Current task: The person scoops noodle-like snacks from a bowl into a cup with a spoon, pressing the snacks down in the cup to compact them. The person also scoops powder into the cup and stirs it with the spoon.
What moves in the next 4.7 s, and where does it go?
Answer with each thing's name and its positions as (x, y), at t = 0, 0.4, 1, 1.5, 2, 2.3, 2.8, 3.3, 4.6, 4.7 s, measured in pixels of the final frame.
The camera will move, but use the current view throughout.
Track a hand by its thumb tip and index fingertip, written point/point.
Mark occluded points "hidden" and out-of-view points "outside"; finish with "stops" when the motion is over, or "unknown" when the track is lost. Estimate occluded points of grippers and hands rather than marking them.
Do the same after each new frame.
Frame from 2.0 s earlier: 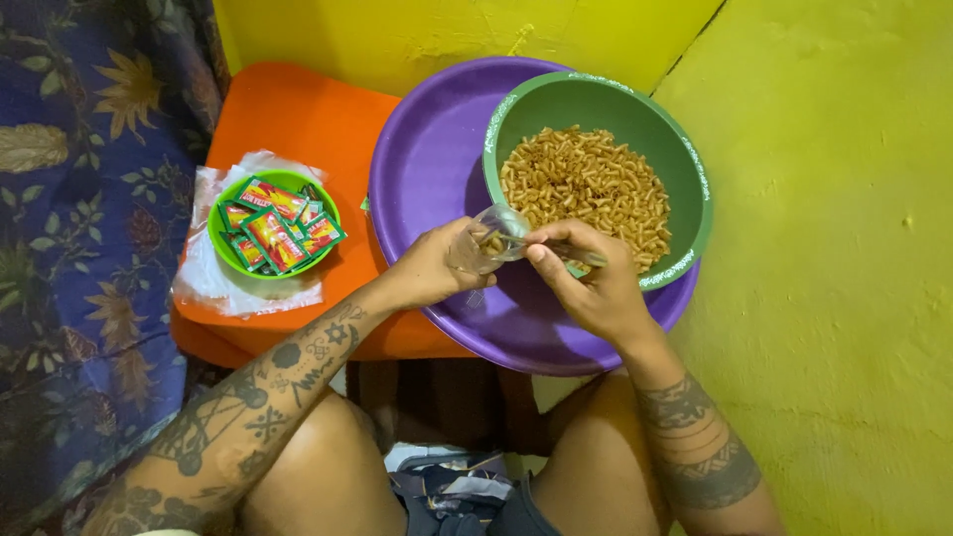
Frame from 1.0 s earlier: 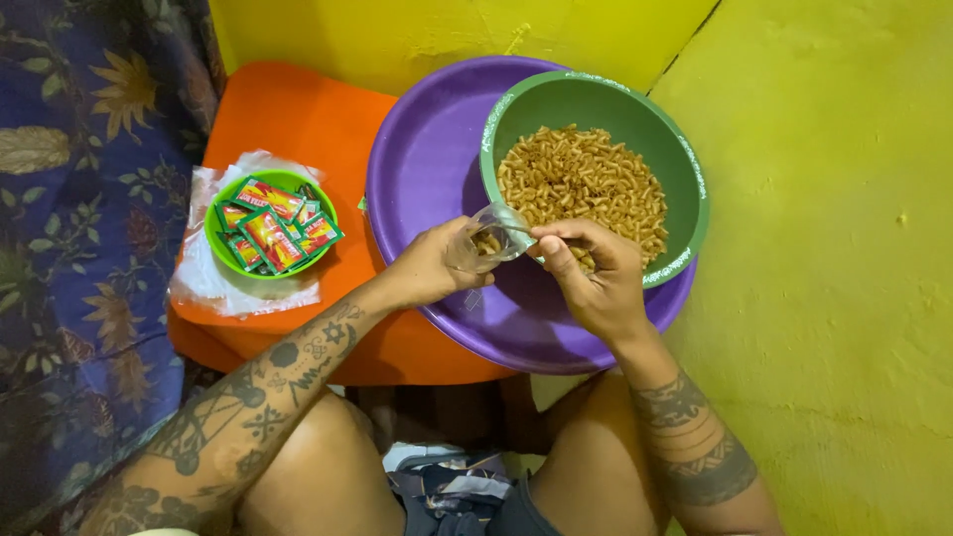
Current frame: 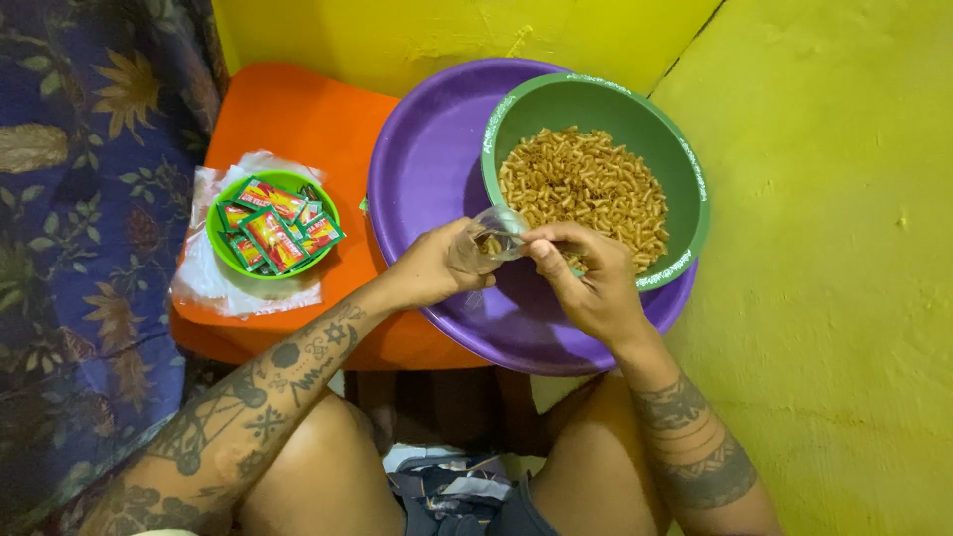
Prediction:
small clear plastic snack bag: (487, 243) (487, 242) (488, 244) (483, 245) (484, 241) (474, 243) (463, 221) (465, 221) (476, 234) (476, 236)
metal spoon: (533, 244) (536, 243) (553, 235) (533, 248) (533, 243) (580, 192) (648, 171) (600, 199) (534, 234) (531, 245)
left hand: (499, 287)/(493, 246) (499, 288)/(492, 246) (498, 287)/(494, 247) (497, 287)/(488, 222) (495, 285)/(490, 238) (490, 284)/(482, 237) (485, 263)/(471, 215) (484, 265)/(474, 218) (491, 282)/(484, 245) (493, 282)/(485, 244)
right hand: (536, 241)/(524, 239) (540, 243)/(524, 239) (565, 231)/(546, 226) (536, 245)/(523, 241) (536, 243)/(526, 238) (620, 196)/(599, 189) (685, 172)/(668, 162) (637, 185)/(616, 191) (555, 236)/(534, 230) (545, 245)/(524, 239)

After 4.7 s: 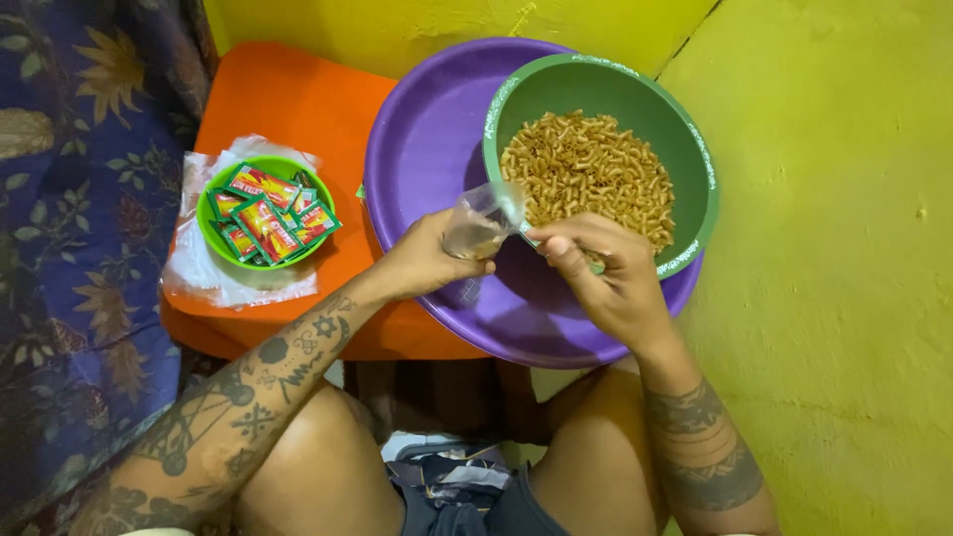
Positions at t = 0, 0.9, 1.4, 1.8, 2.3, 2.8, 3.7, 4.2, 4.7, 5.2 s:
small clear plastic snack bag: (479, 228) (477, 235) (484, 233) (475, 251) (486, 245) (482, 250) (480, 249) (483, 252) (471, 251) (469, 256)
metal spoon: (536, 238) (519, 254) (534, 246) (543, 259) (555, 253) (526, 264) (520, 254) (535, 248) (516, 251) (502, 278)
left hand: (497, 274)/(489, 236) (487, 288)/(492, 239) (511, 282)/(515, 226) (457, 178)/(507, 218) (483, 202)/(509, 244) (485, 222)/(492, 233) (478, 197)/(484, 208) (454, 177)/(493, 206) (434, 176)/(485, 209) (446, 181)/(483, 212)
right hand: (551, 238)/(529, 232) (520, 264)/(501, 254) (533, 243)/(507, 228) (527, 261)/(512, 257) (540, 249)/(528, 247) (514, 269)/(500, 262) (496, 252)/(488, 245) (521, 238)/(508, 264) (497, 249)/(484, 245) (480, 264)/(480, 257)

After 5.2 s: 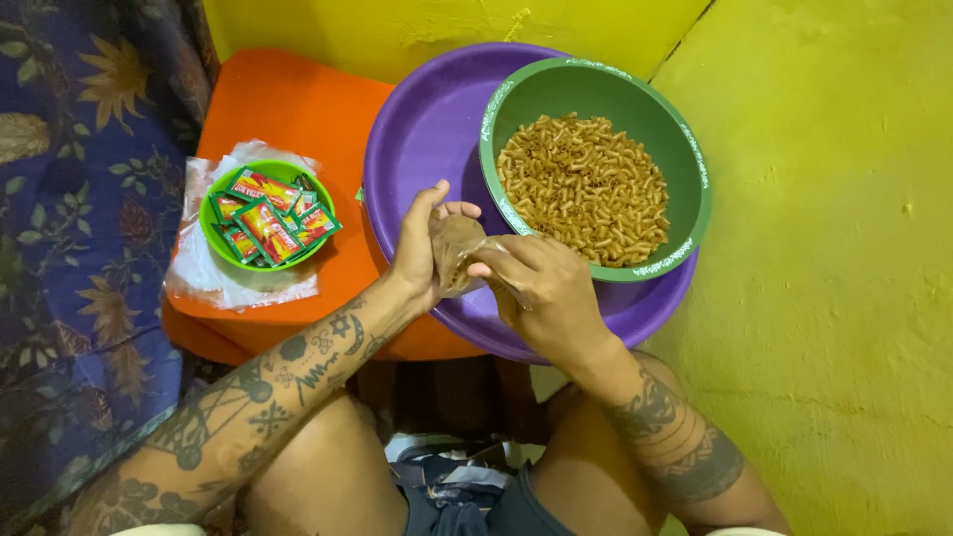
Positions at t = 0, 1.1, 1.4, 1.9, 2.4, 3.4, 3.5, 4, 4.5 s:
metal spoon: (496, 275) (509, 252) (496, 253) (517, 246) (503, 260) (503, 276) (501, 274) (502, 259) (526, 247)
left hand: (440, 180)/(478, 212) (451, 181)/(477, 206) (446, 180)/(473, 202) (447, 179)/(477, 205) (454, 181)/(479, 205) (459, 188)/(474, 207) stops
right hand: (474, 262)/(474, 255) (497, 255)/(486, 242) (484, 262)/(478, 251) (498, 242)/(483, 246) (484, 255)/(472, 250) (481, 258)/(471, 252) (476, 259)/(470, 251) (489, 253)/(489, 270) (507, 241)/(508, 269)

